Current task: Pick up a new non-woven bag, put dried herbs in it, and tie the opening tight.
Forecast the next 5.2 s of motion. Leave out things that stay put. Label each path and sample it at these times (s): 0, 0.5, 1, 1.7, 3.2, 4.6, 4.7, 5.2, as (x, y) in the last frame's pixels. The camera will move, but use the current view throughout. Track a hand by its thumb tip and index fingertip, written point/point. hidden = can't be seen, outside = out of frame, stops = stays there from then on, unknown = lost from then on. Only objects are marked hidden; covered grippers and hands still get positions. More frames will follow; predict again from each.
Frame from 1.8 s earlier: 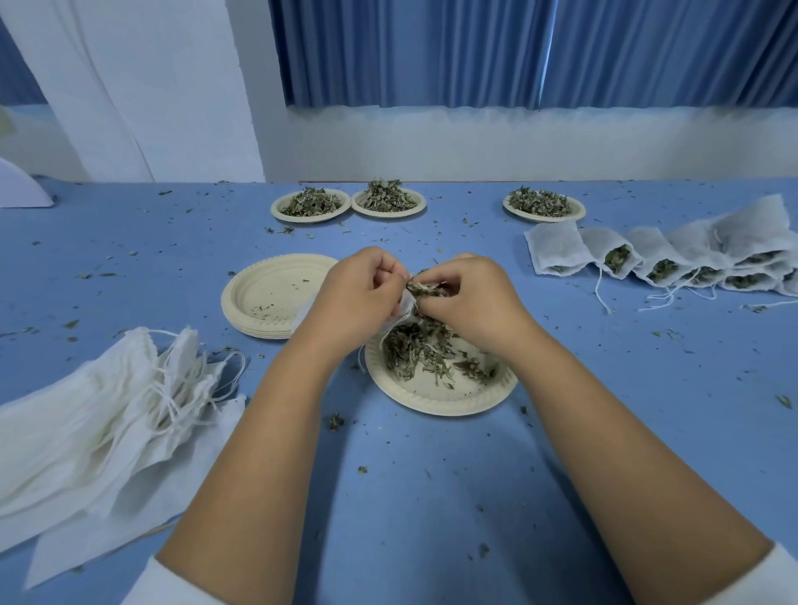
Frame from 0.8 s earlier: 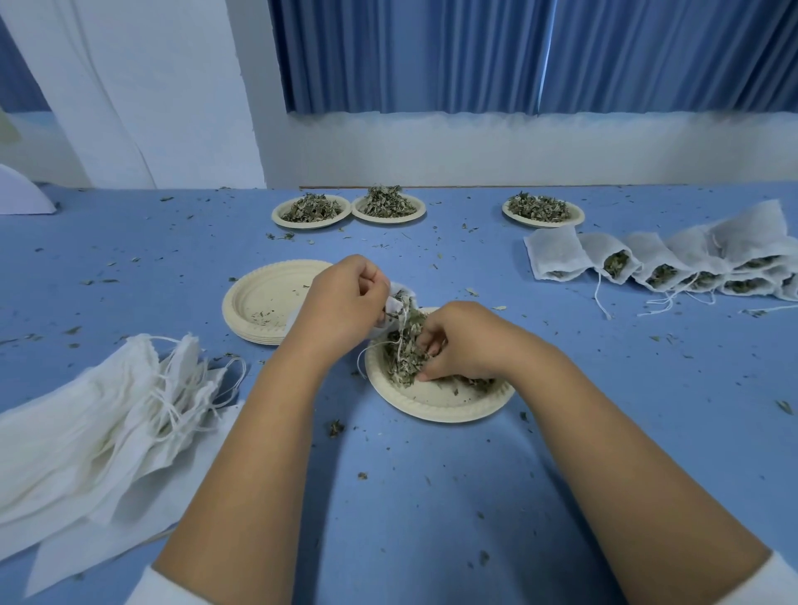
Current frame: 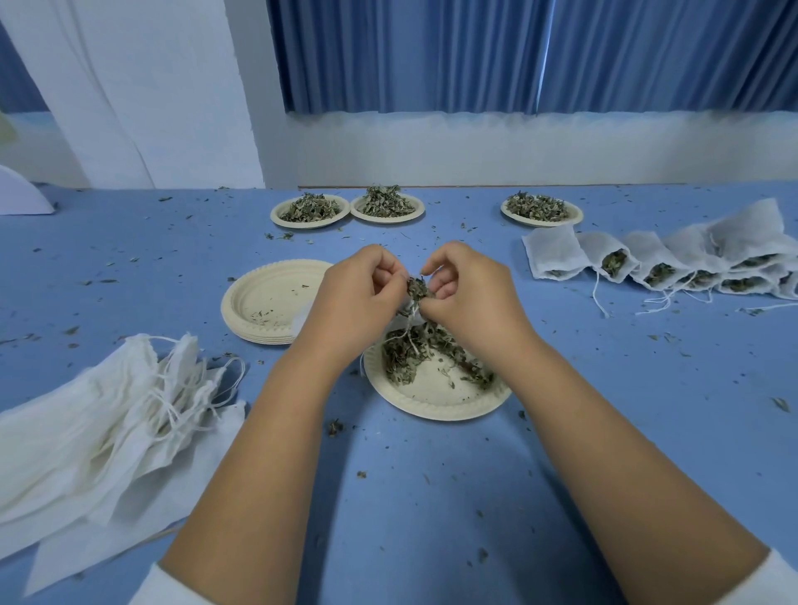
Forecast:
white non-woven drawstring bag: (401, 314) (402, 310) (415, 319) (416, 318) (372, 284) (342, 266) (345, 267) (404, 301)
dried green herbs: (424, 343) (426, 341) (428, 355) (428, 355) (416, 354) (429, 363) (429, 361) (449, 302)
left hand: (400, 272)/(403, 278) (399, 265)/(403, 273) (420, 281)/(426, 290) (422, 275)/(428, 283) (342, 246)/(352, 249) (300, 217)/(311, 222) (306, 221)/(318, 226) (389, 280)/(395, 283)
right hand: (427, 304)/(417, 280) (414, 288)/(415, 282) (423, 312)/(424, 307) (411, 299)/(420, 299) (413, 340)/(419, 349) (416, 366)/(412, 342) (417, 357)/(414, 340) (445, 294)/(444, 285)

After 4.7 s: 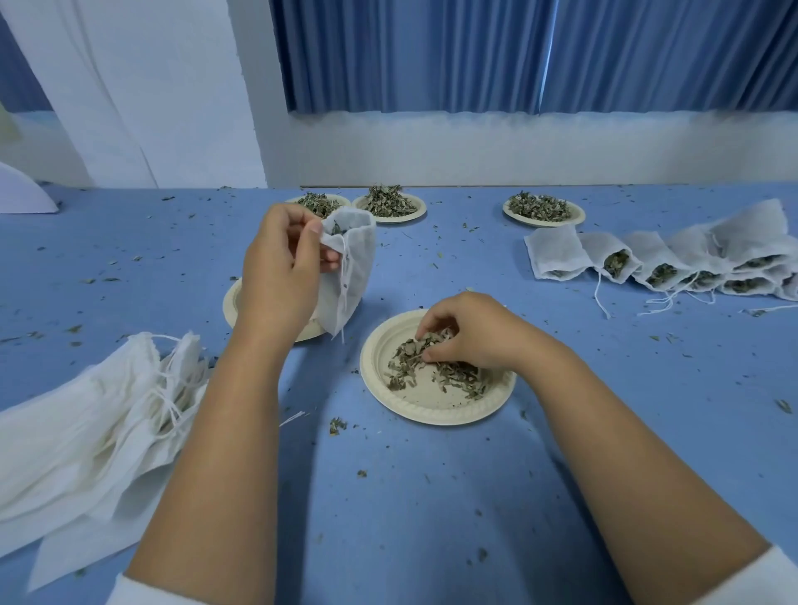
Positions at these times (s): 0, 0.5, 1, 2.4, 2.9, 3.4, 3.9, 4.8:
white non-woven drawstring bag: (347, 267) (405, 300) (405, 310) (419, 335) (417, 303) (401, 298) stops
dried green herbs: (430, 361) (450, 301) (428, 294) (443, 375) (443, 375) (437, 375) (405, 364) (455, 306)
left hand: (308, 220)/(319, 226) (390, 280)/(396, 283) (396, 274)/(400, 281) (426, 299)/(429, 304) (398, 276)/(401, 282) (379, 267)/(384, 274) (377, 268)/(380, 272) (381, 274)/(384, 280)
right hand: (418, 356)/(415, 340) (446, 293)/(446, 284) (427, 299)/(427, 293) (422, 315)/(424, 312) (427, 289)/(423, 291) (448, 399)/(424, 354) (384, 390)/(384, 353) (441, 303)/(441, 301)

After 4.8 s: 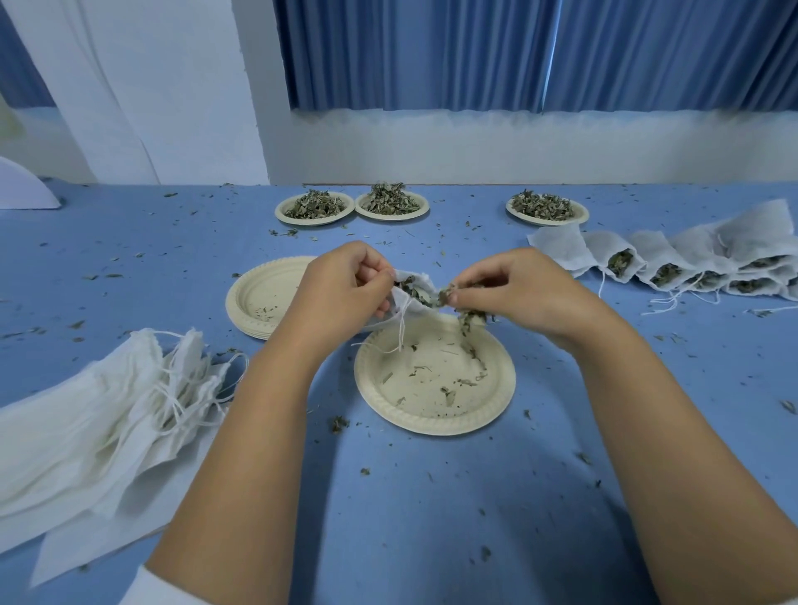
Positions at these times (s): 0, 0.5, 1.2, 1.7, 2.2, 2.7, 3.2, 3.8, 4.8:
white non-woven drawstring bag: (405, 299) (429, 300) (429, 286) (421, 303) (424, 317) (408, 298) (405, 299) (415, 322) (405, 296)
dried green herbs: (459, 304) (443, 295) (432, 298) (427, 293) (428, 302) (419, 302) (416, 289) (425, 300) (427, 294)
left hand: (385, 272)/(388, 278) (418, 289)/(422, 295) (413, 285)/(417, 291) (408, 280)/(411, 286) (415, 288)/(419, 294) (392, 276)/(393, 284) (390, 275)/(391, 281) (417, 291)/(419, 296) (388, 267)/(395, 272)
right hand: (445, 301)/(445, 299) (425, 307)/(427, 292) (431, 298)/(423, 289) (430, 278)/(424, 286) (428, 302)/(422, 294) (400, 343)/(422, 308) (420, 284)/(417, 291) (426, 301)/(419, 310) (444, 259)/(445, 278)

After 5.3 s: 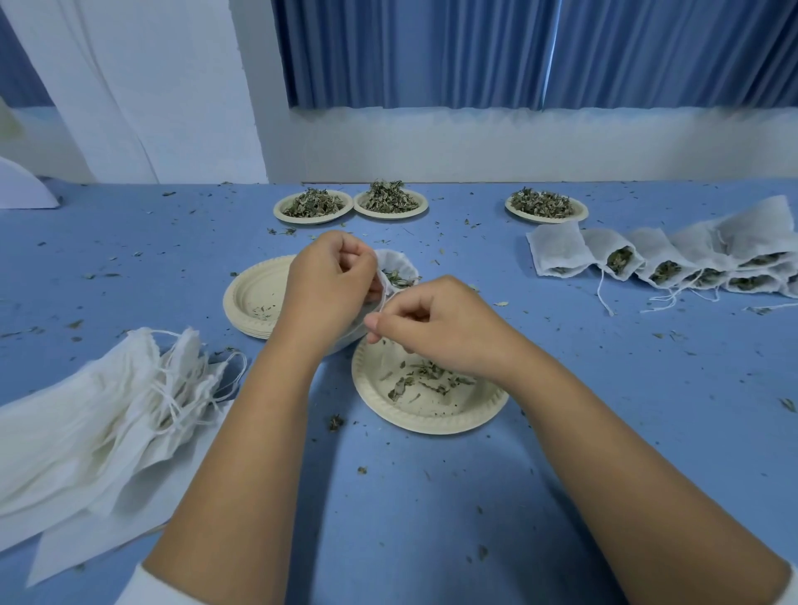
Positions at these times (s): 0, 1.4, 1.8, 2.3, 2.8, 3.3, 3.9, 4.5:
white non-woven drawstring bag: (387, 284) (362, 309) (363, 310) (368, 312) (382, 312) (397, 322) (379, 313) (374, 314)
dried green herbs: (398, 278) (384, 284) (386, 286) (391, 290) (404, 300) (407, 296) stops
left hand: (361, 255)/(372, 258) (355, 262)/(360, 268) (355, 266)/(362, 271) (359, 271)/(369, 276) (380, 275)/(383, 283) (399, 285)/(402, 290) (379, 269)/(381, 276) (373, 271)/(377, 277)
right hand: (369, 316)/(371, 340) (390, 387)/(395, 364) (428, 400)/(412, 343) (412, 377)/(407, 377) (431, 263)/(428, 255) (411, 307)/(398, 302) (446, 329)/(433, 321) (435, 354)/(392, 373)

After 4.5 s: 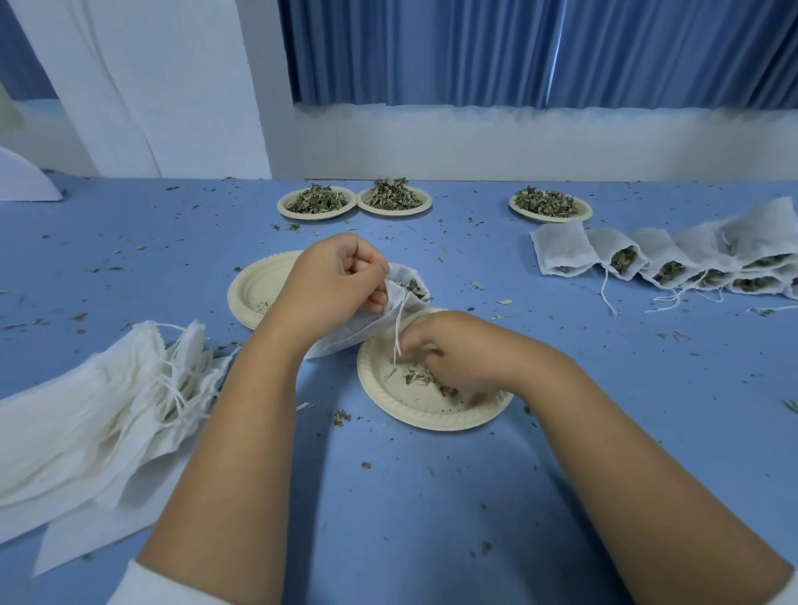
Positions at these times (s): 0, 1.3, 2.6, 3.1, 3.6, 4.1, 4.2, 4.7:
white non-woven drawstring bag: (379, 311) (379, 312) (355, 295) (363, 302) (386, 315) (380, 291) stops
dried green herbs: (414, 288) (414, 291) (383, 258) (398, 272) hidden hidden hidden hidden
left hand: (379, 267)/(383, 273) (379, 269)/(385, 276) (333, 250)/(343, 253) (353, 257)/(362, 261) (389, 266)/(396, 270) (370, 248)/(377, 252) (368, 245)/(375, 248) (363, 232)/(368, 237)
right hand: (439, 351)/(396, 369) (416, 376)/(395, 378) (471, 292)/(463, 283) (468, 280)/(457, 267) (413, 294)/(400, 282) (393, 260)/(379, 259) (399, 254)/(387, 245) (427, 233)/(424, 238)

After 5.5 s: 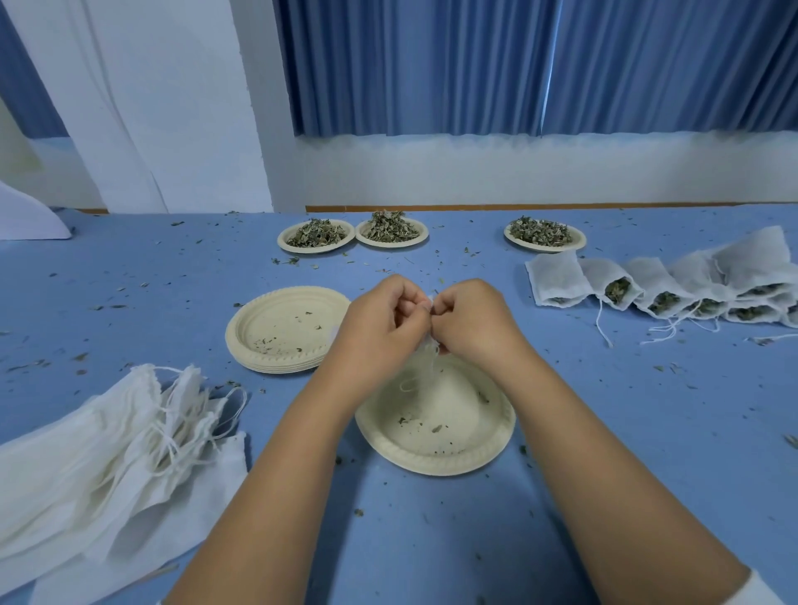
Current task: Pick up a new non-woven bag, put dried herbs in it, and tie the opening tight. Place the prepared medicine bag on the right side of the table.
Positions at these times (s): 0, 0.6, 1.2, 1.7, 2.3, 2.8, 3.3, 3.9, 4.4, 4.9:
white non-woven drawstring bag: (428, 343) (427, 323) (413, 315) (408, 312) (493, 264) (493, 256) (495, 266) stops
beige paper plate: (435, 410) (435, 410) (435, 410) (435, 410) (435, 410) (435, 410) (435, 412) (364, 320) (295, 325) (292, 327)
dried green herbs: hidden hidden (414, 300) (410, 297) hidden hidden (504, 284) stops
left hand: (420, 303)/(424, 310) (412, 300)/(419, 305) (393, 282)/(401, 286) (388, 274)/(395, 282) (486, 246)/(486, 250) (495, 277)/(496, 282) (440, 303)/(446, 308) (320, 277)/(321, 262) (279, 309)/(289, 314) (297, 287)/(304, 293)
right hand: (435, 320)/(441, 335) (424, 315)/(432, 330) (449, 281)/(431, 269) (426, 271)/(428, 252) (495, 278)/(493, 288) (506, 294)/(508, 285) (455, 343)/(462, 351) (404, 290)/(402, 292) (340, 303)/(351, 302) (377, 266)/(379, 272)

